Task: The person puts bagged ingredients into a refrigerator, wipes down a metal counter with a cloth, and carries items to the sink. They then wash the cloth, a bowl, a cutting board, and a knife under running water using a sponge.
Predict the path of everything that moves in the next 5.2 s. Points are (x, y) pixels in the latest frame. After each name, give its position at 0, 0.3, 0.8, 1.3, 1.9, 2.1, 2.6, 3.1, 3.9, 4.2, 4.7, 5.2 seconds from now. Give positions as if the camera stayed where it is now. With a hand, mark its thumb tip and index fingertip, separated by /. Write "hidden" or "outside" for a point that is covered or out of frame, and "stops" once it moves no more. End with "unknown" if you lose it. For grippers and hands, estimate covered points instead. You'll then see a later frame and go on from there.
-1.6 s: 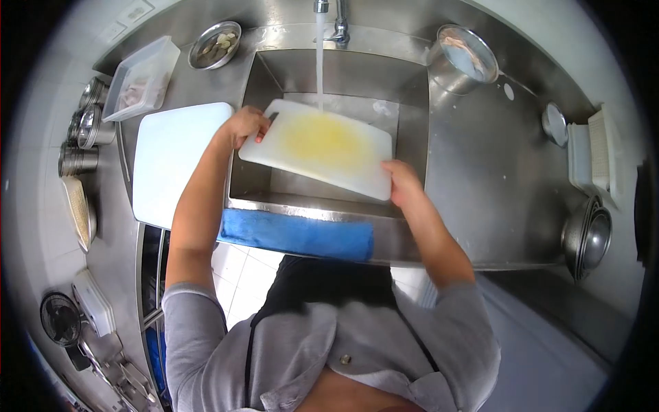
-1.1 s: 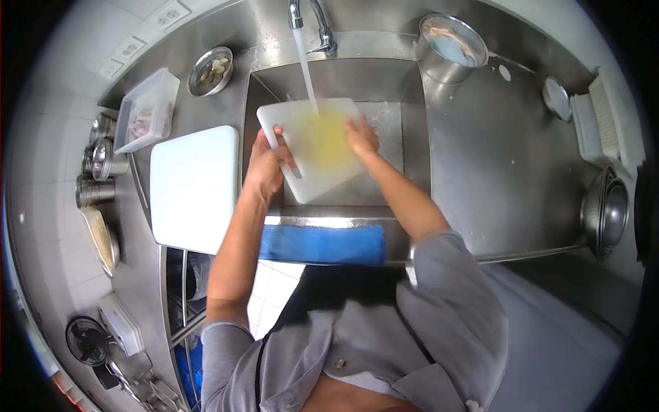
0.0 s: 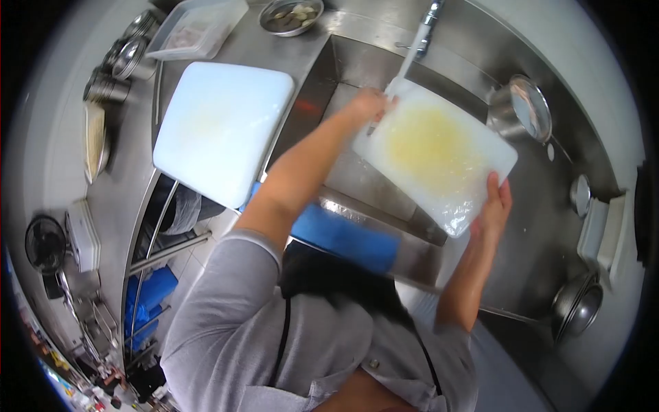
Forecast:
white cutting board with yellow stain: (435, 154) (351, 116) (224, 83) (189, 136) (205, 119) stops
orange-handled knife: hidden hidden (373, 126) (367, 136) (376, 143) (393, 133) (406, 150) (412, 152) (356, 154) (367, 160) (382, 158) (390, 167)
pale blue-green sponge: (526, 111) (526, 111) (526, 111) (526, 111) (526, 111) (526, 111) (526, 111) (526, 111) (518, 102) (518, 98) (401, 166) (396, 167)
left hand: (395, 103)/(390, 106) (335, 86)/(332, 81) (145, 106)/(141, 96) (150, 178)/(157, 173) (182, 165)/(182, 179) (181, 154)/(176, 157) (379, 102)/(376, 103) (392, 96)/(393, 100) (361, 156)/(357, 155) (366, 170)/(364, 168) (381, 163)/(381, 165) (391, 177)/(387, 177)
right hand: (488, 170)/(487, 162) (410, 131)/(398, 131) (357, 110)/(361, 110) (351, 129)/(359, 125) (372, 157)/(376, 152) (399, 163)/(406, 154) (414, 191)/(426, 180) (417, 194)/(429, 185) (522, 111)/(524, 106) (524, 100)/(538, 95) (413, 159)/(405, 160) (400, 161)/(395, 159)

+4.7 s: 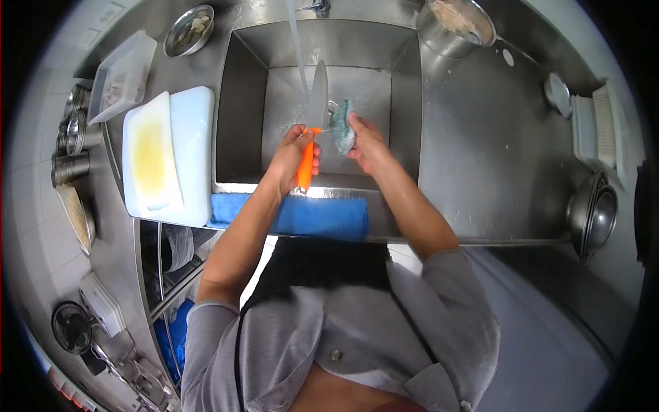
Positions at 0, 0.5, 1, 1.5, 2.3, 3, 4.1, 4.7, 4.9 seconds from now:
orange-handled knife: (313, 126) (322, 132) (314, 133) (303, 132) (314, 146) (306, 135) hidden (312, 147) (309, 145)
pale blue-green sponge: (343, 126) (334, 128) (339, 114) (358, 105) (351, 101) (328, 125) (351, 89) (350, 86) (345, 92)
left hand: (313, 131)/(314, 133) (325, 141)/(323, 143) (314, 146)/(316, 144) (300, 144)/(304, 145) (308, 164)/(311, 162) (304, 152)/(307, 151) unknown
right hand: (348, 114)/(344, 118) (333, 121)/(329, 121) (338, 100)/(336, 97) (357, 97)/(354, 96) (343, 91)/(343, 87) (326, 111)/(321, 113) (344, 74)/(345, 73) (344, 75)/(344, 73) (337, 78)/(338, 76)

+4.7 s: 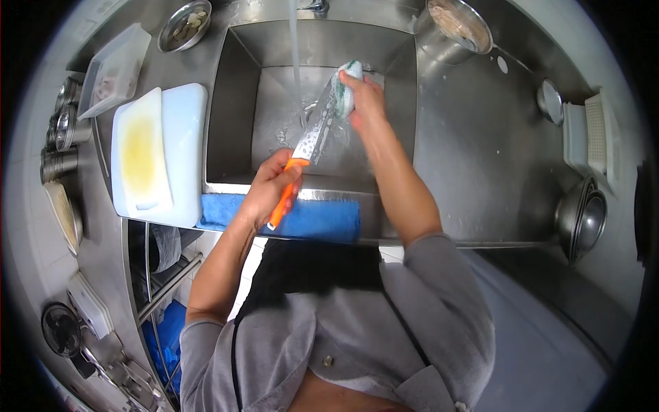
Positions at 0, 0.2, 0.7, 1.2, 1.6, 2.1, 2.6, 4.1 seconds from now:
orange-handled knife: (307, 148) (304, 146) (303, 141) (298, 130) (296, 102) (298, 90) (293, 87) (134, 159)
pale blue-green sponge: (346, 88) (341, 94) (335, 103) (320, 128) (374, 92) (451, 24) stops
left hand: (300, 170)/(304, 170) (300, 165)/(303, 165) (299, 160)/(302, 161) (295, 145)/(297, 145) (297, 107)/(300, 107) (296, 78)/(304, 85) (285, 108)/(284, 98) (156, 194)/(137, 183)
right hand: (341, 77)/(341, 75) (334, 79)/(334, 78) (326, 90)/(326, 89) (310, 115)/(310, 115) (364, 85)/(372, 79) (403, 15)/(402, 14) (282, 48)/(281, 52) (457, 22)/(460, 14)

